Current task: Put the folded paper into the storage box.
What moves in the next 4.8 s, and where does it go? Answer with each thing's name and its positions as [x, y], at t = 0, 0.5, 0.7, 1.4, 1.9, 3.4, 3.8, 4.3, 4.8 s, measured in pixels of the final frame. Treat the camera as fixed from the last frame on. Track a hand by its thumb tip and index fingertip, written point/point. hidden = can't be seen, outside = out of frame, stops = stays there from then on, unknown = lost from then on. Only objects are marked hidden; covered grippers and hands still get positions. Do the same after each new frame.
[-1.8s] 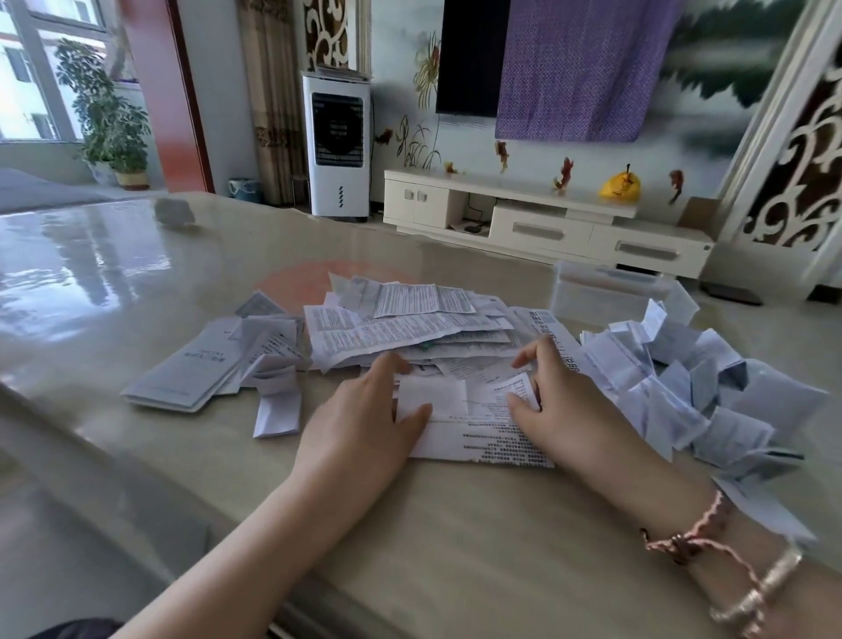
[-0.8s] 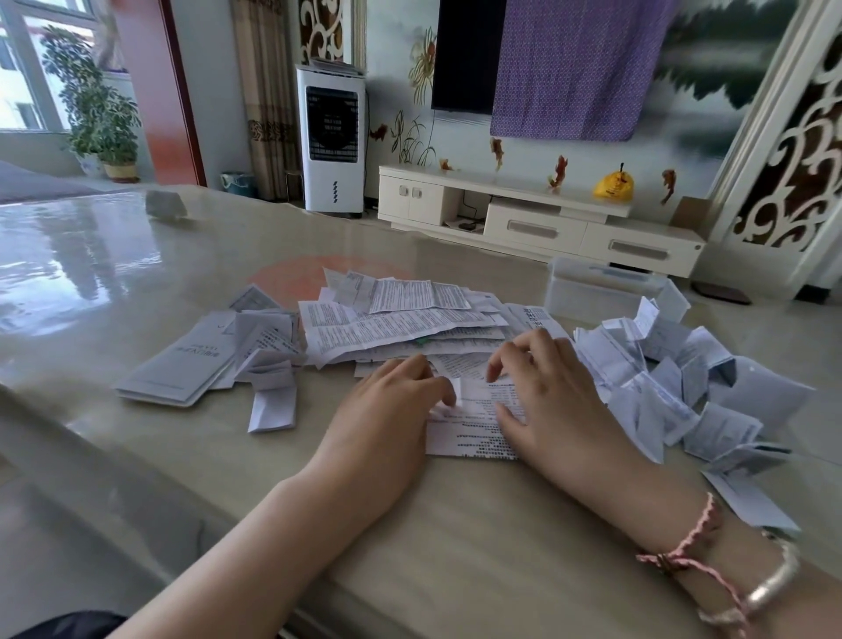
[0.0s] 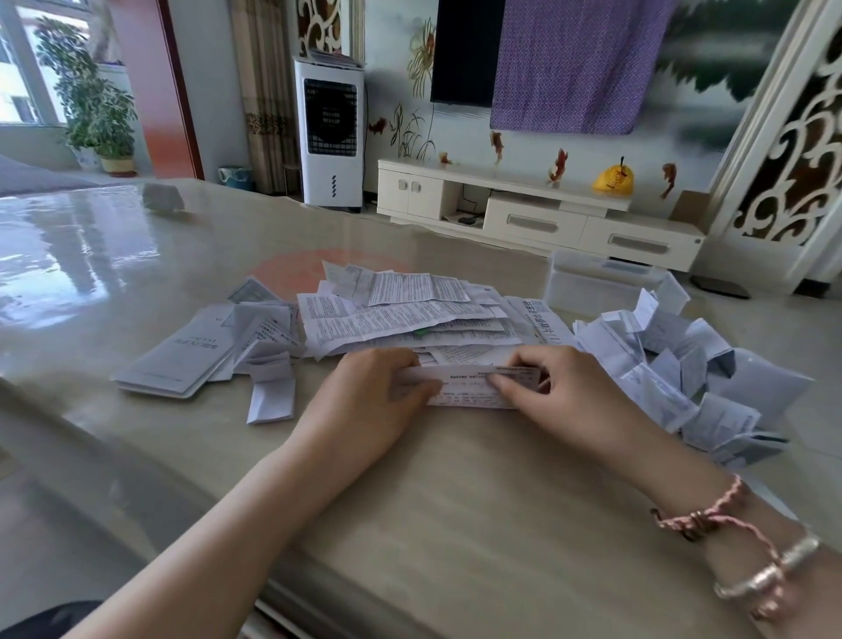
white leaflet with logo and bold title: [467, 387] [463, 388] [464, 387] [467, 391] [467, 390] [455, 407] [445, 410] [447, 413] [451, 416]
left hand: [436, 377]/[408, 390] [437, 367]/[412, 350] [437, 368]/[412, 351] [438, 370]/[413, 353] [424, 373]/[410, 336] [440, 408]/[429, 374] [409, 410]/[424, 373] [441, 412]/[434, 391] [440, 407]/[433, 389]
right hand: [486, 375]/[501, 391] [482, 372]/[511, 372] [481, 369]/[512, 371] [500, 387]/[512, 354] [514, 390]/[512, 357] [473, 412]/[464, 408] [441, 395]/[440, 364] [434, 399]/[444, 357] [480, 421]/[493, 391]

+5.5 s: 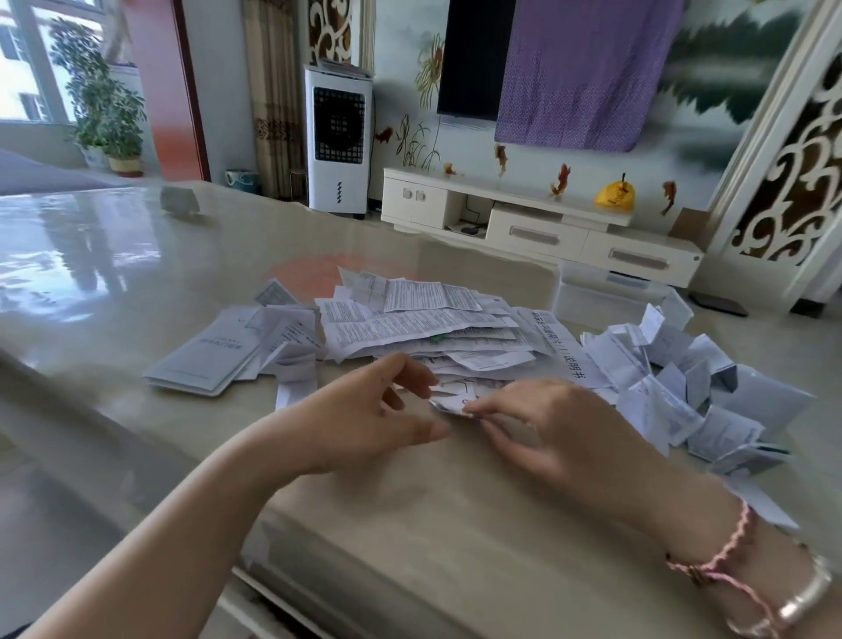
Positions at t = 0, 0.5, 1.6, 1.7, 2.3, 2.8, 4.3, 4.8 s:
white leaflet with logo and bold title: [454, 399] [326, 273] hidden hidden [261, 302] stops
small densely printed leaflet: [430, 296] hidden [391, 294] [387, 297] [419, 308] [453, 359] [455, 408] [449, 406]
left hand: [453, 424]/[444, 380] [248, 254]/[272, 275] [278, 268]/[286, 279] [284, 269]/[291, 279] [361, 302]/[350, 289] [439, 389]/[447, 356] [422, 379]/[427, 363] [437, 378]/[428, 375]
right hand: [477, 424]/[459, 416] [349, 275]/[334, 259] [380, 311]/[389, 272] [376, 311]/[383, 276] [445, 319]/[433, 318] [508, 387]/[507, 384] [482, 377]/[514, 394] [448, 399]/[460, 369]

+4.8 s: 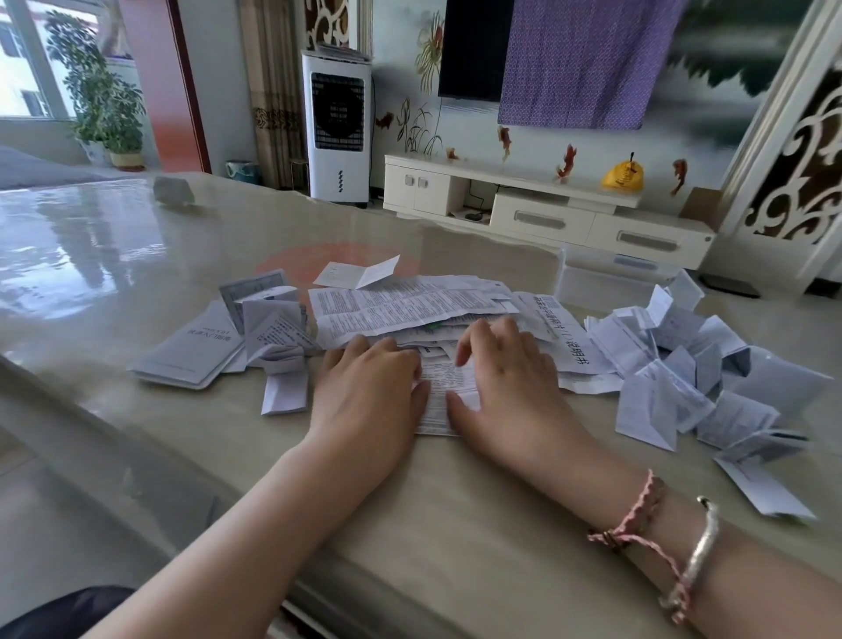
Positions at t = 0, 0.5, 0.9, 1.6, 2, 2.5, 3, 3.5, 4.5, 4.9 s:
small densely printed leaflet: [445, 395] [455, 402] [458, 379] [452, 378] [452, 377] [460, 379] [446, 388] [449, 385] [428, 401] [418, 405]
left hand: [432, 366]/[423, 363] [445, 396]/[448, 388] [438, 366]/[407, 390] [429, 354]/[408, 342] [428, 353]/[409, 346] [432, 353]/[407, 342] [412, 360]/[395, 342] [424, 400]/[429, 400] [423, 403]/[409, 391] [436, 402]/[446, 359]
right hand: [444, 388]/[456, 357] [466, 429]/[450, 404] [475, 366]/[499, 385] [470, 350]/[489, 353] [440, 373]/[464, 328] [468, 390]/[466, 366] [503, 384]/[472, 379] [455, 376]/[463, 375] [445, 402]/[458, 371] [469, 367]/[466, 347]

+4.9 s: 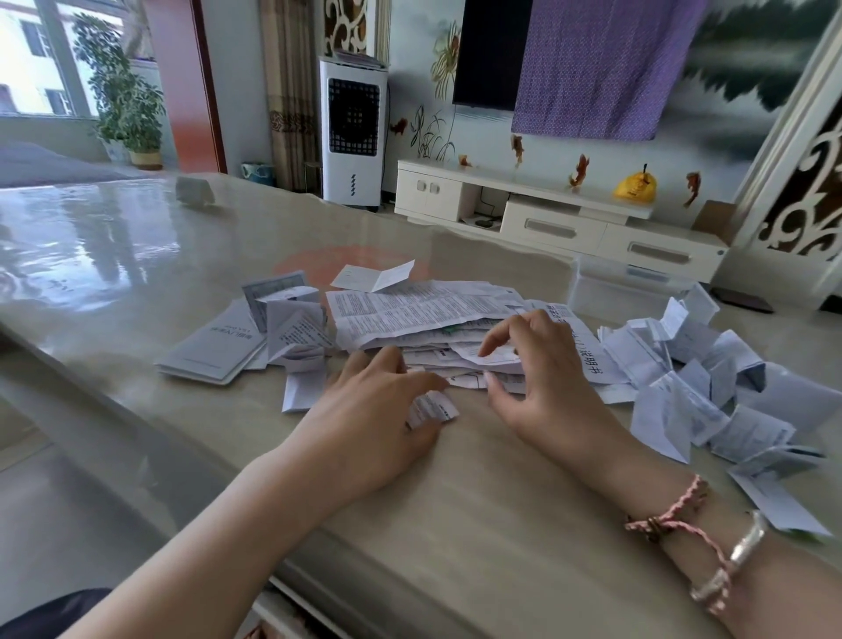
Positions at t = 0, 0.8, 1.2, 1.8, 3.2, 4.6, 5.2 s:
small densely printed leaflet: [433, 408] hidden hidden hidden [335, 381] stops
large printed instruction sheet: [421, 310] [388, 312] [477, 325] [505, 353] [480, 398] [498, 389] [486, 412]
left hand: [452, 406]/[462, 364] [392, 386]/[395, 378] [416, 368]/[391, 348] [463, 373]/[467, 370] [449, 371]/[443, 345] [465, 374]/[469, 382] [460, 389]/[459, 362]
right hand: [484, 373]/[483, 353] [430, 300]/[417, 303] [548, 346]/[534, 340] [568, 352]/[569, 359] [521, 355]/[545, 375] [534, 377]/[528, 377] [505, 391]/[516, 385]

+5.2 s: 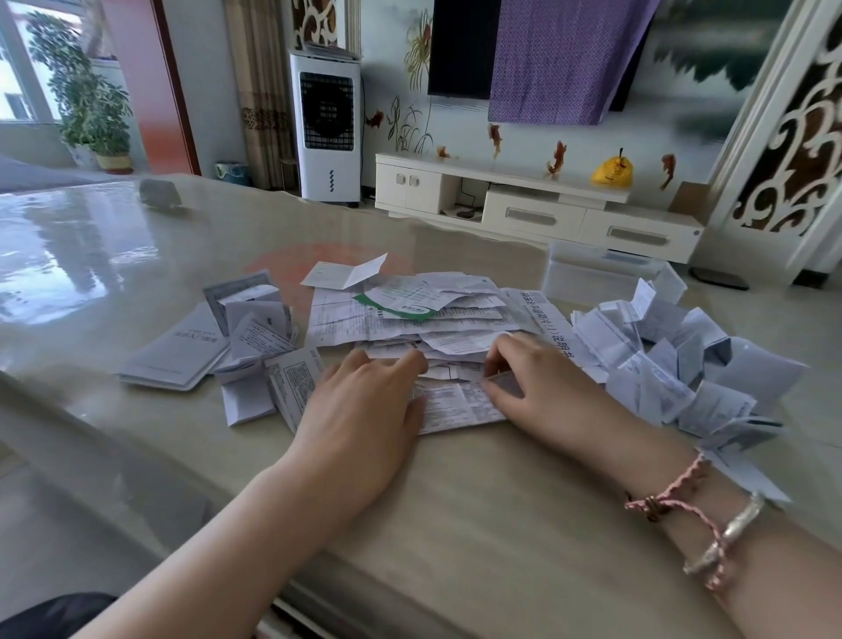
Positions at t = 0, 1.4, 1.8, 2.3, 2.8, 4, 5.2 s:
large printed instruction sheet: [457, 402] [470, 367] [462, 372] [464, 376] [442, 371] hidden [311, 314]
white leaflet with green markings: [409, 299] [409, 299] [409, 299] [409, 299] [409, 299] [386, 296] [472, 398]
left hand: [428, 380]/[427, 353] [418, 342]/[434, 343] [436, 343]/[451, 364] [440, 382]/[441, 325] [411, 345]/[411, 344] [312, 273]/[337, 268] [434, 372]/[426, 364]
right hand: [476, 380]/[487, 373] [477, 386]/[471, 373] [454, 384]/[446, 357] [461, 354]/[479, 324] [459, 355]/[455, 352] [405, 311]/[404, 300] [481, 373]/[491, 370]

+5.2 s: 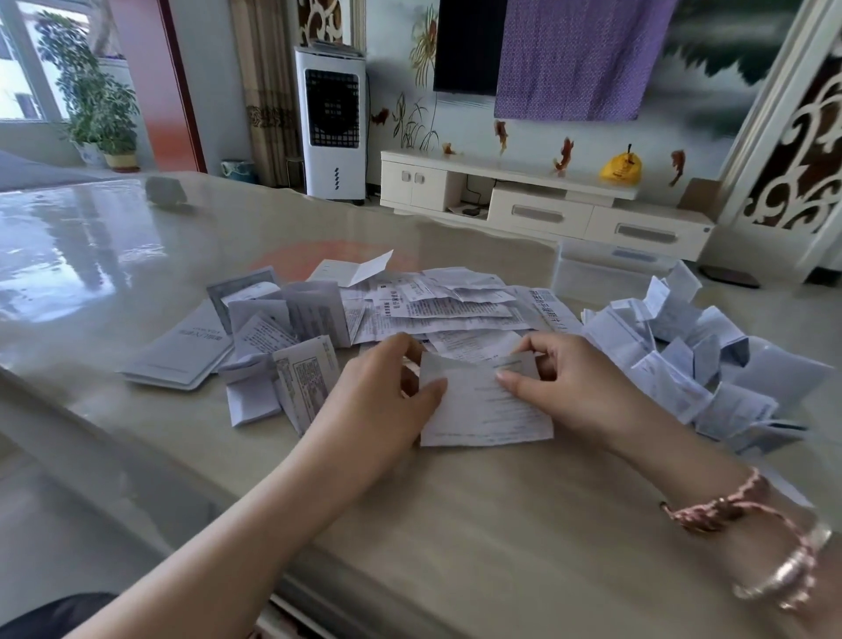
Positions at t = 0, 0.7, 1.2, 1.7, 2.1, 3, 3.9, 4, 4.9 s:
white leaflet with green markings: [482, 399] [481, 415] [484, 423] [477, 388] [475, 389] [487, 400] [473, 411] [472, 415] [469, 420]
left hand: [442, 372]/[434, 364] [450, 389]/[451, 376] [496, 447]/[472, 403] [455, 373]/[440, 351] [454, 378]/[441, 355] [428, 394]/[457, 378] [466, 408]/[470, 389] [467, 417]/[471, 398] [431, 395]/[447, 393]
right hand: [490, 374]/[500, 370] [493, 393]/[505, 346] [492, 436]/[477, 413] [483, 373]/[507, 369] [459, 392]/[484, 350] [522, 408]/[481, 388] [454, 407]/[487, 377] [456, 411]/[485, 359] [464, 438]/[455, 408]

